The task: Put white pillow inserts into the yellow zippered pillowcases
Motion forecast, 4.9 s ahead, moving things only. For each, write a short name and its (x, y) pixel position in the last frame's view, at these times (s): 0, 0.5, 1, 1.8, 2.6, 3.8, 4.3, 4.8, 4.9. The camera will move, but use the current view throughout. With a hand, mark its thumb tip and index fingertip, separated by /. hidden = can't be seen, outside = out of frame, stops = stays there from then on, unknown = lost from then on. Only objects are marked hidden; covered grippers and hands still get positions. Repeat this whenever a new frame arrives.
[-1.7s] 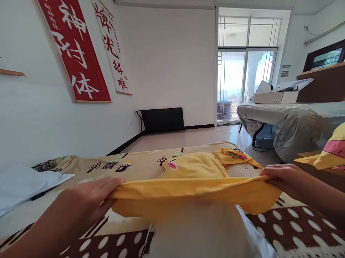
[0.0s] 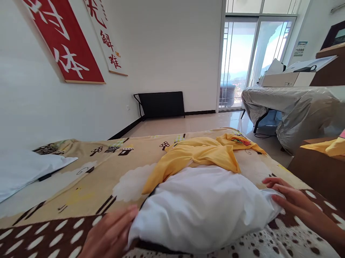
white pillow insert: (202, 208) (189, 177) (202, 194) (201, 213) (193, 206) (189, 216) (184, 214) stops
left hand: (139, 213)/(142, 210) (132, 171)/(131, 178) (161, 182)/(160, 194) (213, 194)/(201, 200) (180, 175)/(171, 192) (195, 221)/(180, 242) (221, 237)/(212, 249) (211, 216)/(198, 232) (207, 213)/(194, 231)
right hand: (271, 196)/(269, 197) (268, 161)/(263, 152) (252, 156)/(253, 154) (206, 189)/(206, 190) outside (205, 227)/(186, 205) unknown

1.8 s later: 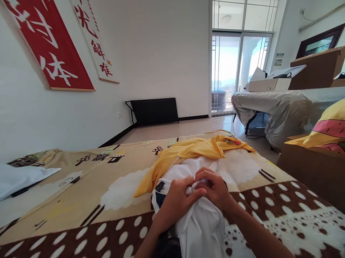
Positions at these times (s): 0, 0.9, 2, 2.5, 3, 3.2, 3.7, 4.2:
white pillow insert: (191, 208) (184, 203) (178, 209) (174, 209) (171, 210) (172, 211) (189, 209) (197, 208)
left hand: (202, 188)/(191, 196) (169, 171)/(161, 189) (182, 209)/(166, 228) (208, 225)/(198, 234) (199, 207)/(186, 222) (195, 204)/(182, 221) (164, 176)/(168, 180) (190, 180)/(194, 189)
right hand: (196, 183)/(196, 185) outside (193, 217)/(176, 199) unknown

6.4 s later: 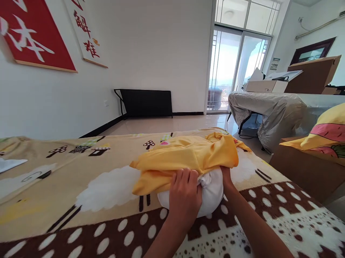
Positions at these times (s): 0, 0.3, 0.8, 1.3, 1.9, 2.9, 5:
yellow pillowcase with rabbit print: (183, 159) (175, 153) (172, 155) (181, 154) (191, 140) (241, 120) outside
white pillow insert: (199, 193) (190, 187) (193, 182) (192, 180) (195, 170) (269, 172) hidden
left hand: (193, 182)/(197, 184) (171, 170)/(173, 173) (177, 172)/(173, 180) (202, 184)/(207, 181) (178, 169)/(171, 155) (197, 152)/(200, 145) (1, 179)/(23, 165)

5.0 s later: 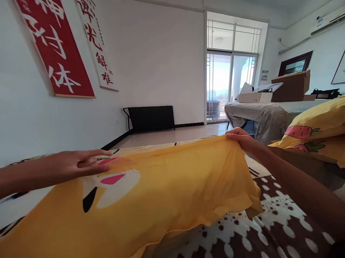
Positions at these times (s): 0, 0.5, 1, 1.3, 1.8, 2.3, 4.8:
yellow pillowcase with rabbit print: (156, 190) (155, 224) (166, 216) (176, 201) (172, 184) (176, 183) (179, 179)
white pillow insert: hidden (164, 181) (168, 181) (178, 174) stops
right hand: (223, 139)/(231, 147) (216, 182)/(224, 180) (217, 192)/(220, 190) (215, 157)/(215, 159) (207, 169)/(204, 168) (219, 164)/(218, 166) (213, 170)/(208, 170)

